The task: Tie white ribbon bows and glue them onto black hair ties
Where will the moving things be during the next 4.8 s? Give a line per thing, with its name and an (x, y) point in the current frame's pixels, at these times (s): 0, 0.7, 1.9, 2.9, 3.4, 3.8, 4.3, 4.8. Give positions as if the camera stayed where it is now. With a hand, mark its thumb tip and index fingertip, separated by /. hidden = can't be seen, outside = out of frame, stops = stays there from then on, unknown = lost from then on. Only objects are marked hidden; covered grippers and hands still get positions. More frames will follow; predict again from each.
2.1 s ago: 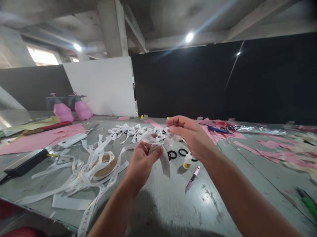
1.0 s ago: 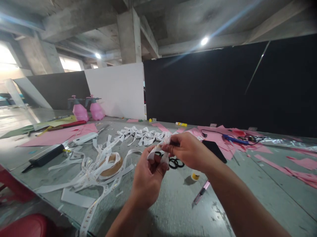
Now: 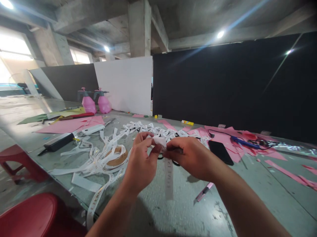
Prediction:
white ribbon bow: (162, 145) (166, 144) (194, 111) (189, 115) (187, 119) (186, 117) (186, 114) (184, 113)
left hand: (158, 144)/(162, 149) (160, 150)/(161, 157) (195, 111)/(194, 117) (188, 114)/(189, 120) (184, 111)/(182, 117) (181, 112)/(181, 117) (189, 113)/(187, 113) (189, 110)/(182, 119)
right hand: (164, 152)/(169, 159) (165, 144)/(168, 152) (193, 110)/(191, 112) (189, 113)/(188, 119) (192, 119)/(189, 121) (192, 116)/(190, 120) (185, 117)/(194, 115) (184, 120)/(195, 115)

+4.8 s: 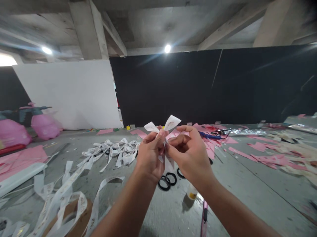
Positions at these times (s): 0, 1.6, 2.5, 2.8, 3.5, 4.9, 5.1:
white ribbon bow: (163, 132) (176, 141) (183, 135) (182, 133) (168, 136) (165, 133) (163, 133)
left hand: (169, 128)/(162, 140) (188, 153)/(184, 140) (179, 139)/(176, 152) (179, 137)/(179, 149) (172, 132)/(173, 134) (170, 128)/(167, 140) (169, 127)/(165, 138)
right hand: (165, 142)/(176, 131) (175, 142)/(175, 148) (181, 134)/(182, 143) (179, 131)/(182, 142) (173, 136)/(169, 134) (167, 136)/(176, 126) (164, 140)/(172, 130)

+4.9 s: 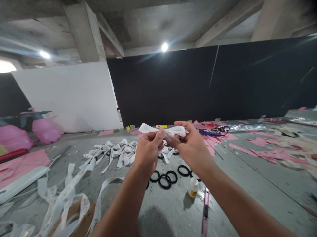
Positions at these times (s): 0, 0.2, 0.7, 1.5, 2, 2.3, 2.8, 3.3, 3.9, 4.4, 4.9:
white ribbon bow: (163, 132) (160, 133) (160, 134) (172, 134) (178, 138) (179, 138) (178, 139) (163, 133) (163, 133) (163, 134) (169, 136)
left hand: (167, 128)/(165, 140) (166, 127)/(163, 138) (160, 127)/(162, 132) (175, 139)/(172, 149) (182, 144)/(181, 154) (185, 140)/(184, 152) (180, 136)/(178, 150) (164, 129)/(164, 132) (168, 132)/(166, 137) (166, 132)/(166, 135) (172, 139)/(172, 134)
right hand: (164, 136)/(174, 126) (162, 140)/(170, 129) (156, 145)/(161, 135) (179, 133)/(174, 126) (181, 134)/(180, 138) (183, 131)/(174, 125) (175, 131)/(188, 140) (167, 143)/(167, 129) (174, 140)/(175, 146) (172, 137)/(173, 146) (179, 133)/(182, 129)

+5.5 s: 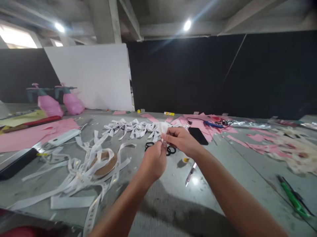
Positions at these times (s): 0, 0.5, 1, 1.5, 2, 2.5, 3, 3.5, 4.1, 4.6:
white ribbon bow: (163, 134) (155, 174) (155, 183) (157, 184) (159, 184) stops
small glue bottle with yellow label: (186, 159) (186, 159) (186, 159) (186, 159) (189, 152) (187, 147) (190, 145) (193, 148) stops
black hair tie: (166, 151) (166, 151) (166, 151) (166, 151) (166, 151) (166, 151) (169, 159) (171, 165) (176, 166) (180, 168)
pink utility knife: (191, 174) (191, 174) (191, 174) (191, 174) (191, 174) (191, 174) (191, 174) (191, 174) (192, 174) (193, 183)
left hand: (165, 143)/(164, 152) (161, 180)/(161, 190) (143, 195)/(144, 189) (149, 195)/(153, 187) (150, 193)/(151, 182) (163, 163)/(167, 159) (172, 163)/(169, 162) (171, 168)/(170, 166) (171, 173)/(176, 169) (172, 176)/(176, 170)
right hand: (160, 135)/(167, 143) (162, 172)/(160, 166) (164, 166)/(164, 167) (180, 153)/(183, 153) (180, 155)/(186, 156) (181, 148)/(184, 146) (184, 146)/(188, 141) (190, 151)/(191, 147) (193, 150)/(190, 152) (193, 149)/(191, 149)

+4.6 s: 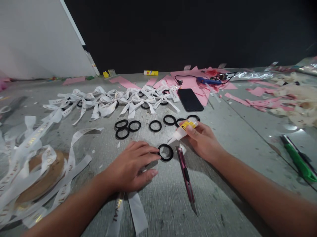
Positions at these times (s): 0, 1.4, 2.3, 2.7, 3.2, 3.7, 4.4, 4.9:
small glue bottle with yellow label: (185, 128) (193, 131) (191, 128) (190, 128) (186, 127) (184, 130) (183, 131) (187, 129)
right hand: (186, 126)/(182, 125) (185, 120)/(189, 124) (189, 120)/(188, 126) (196, 121)/(189, 123) (185, 129)/(181, 121) (180, 131)/(182, 129) (177, 129)/(183, 130) (179, 126)/(188, 129)

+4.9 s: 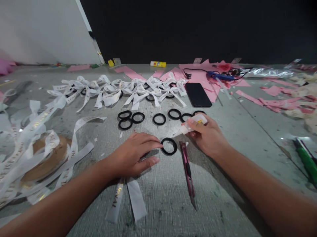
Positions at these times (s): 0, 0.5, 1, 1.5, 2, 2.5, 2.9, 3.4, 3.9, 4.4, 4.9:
small glue bottle with yellow label: (193, 124) (193, 119) (190, 121) (188, 123) (188, 124) (189, 124) (193, 123) (190, 122) (188, 123) stops
right hand: (186, 119)/(194, 124) (196, 119)/(191, 112) (190, 119)/(188, 119) (185, 122)/(186, 123) (183, 122)/(186, 124) (183, 121)/(189, 124) (191, 117)/(192, 113) (191, 121)/(188, 117) (185, 121)/(187, 120) (182, 120)/(186, 121) (181, 120)/(186, 122)

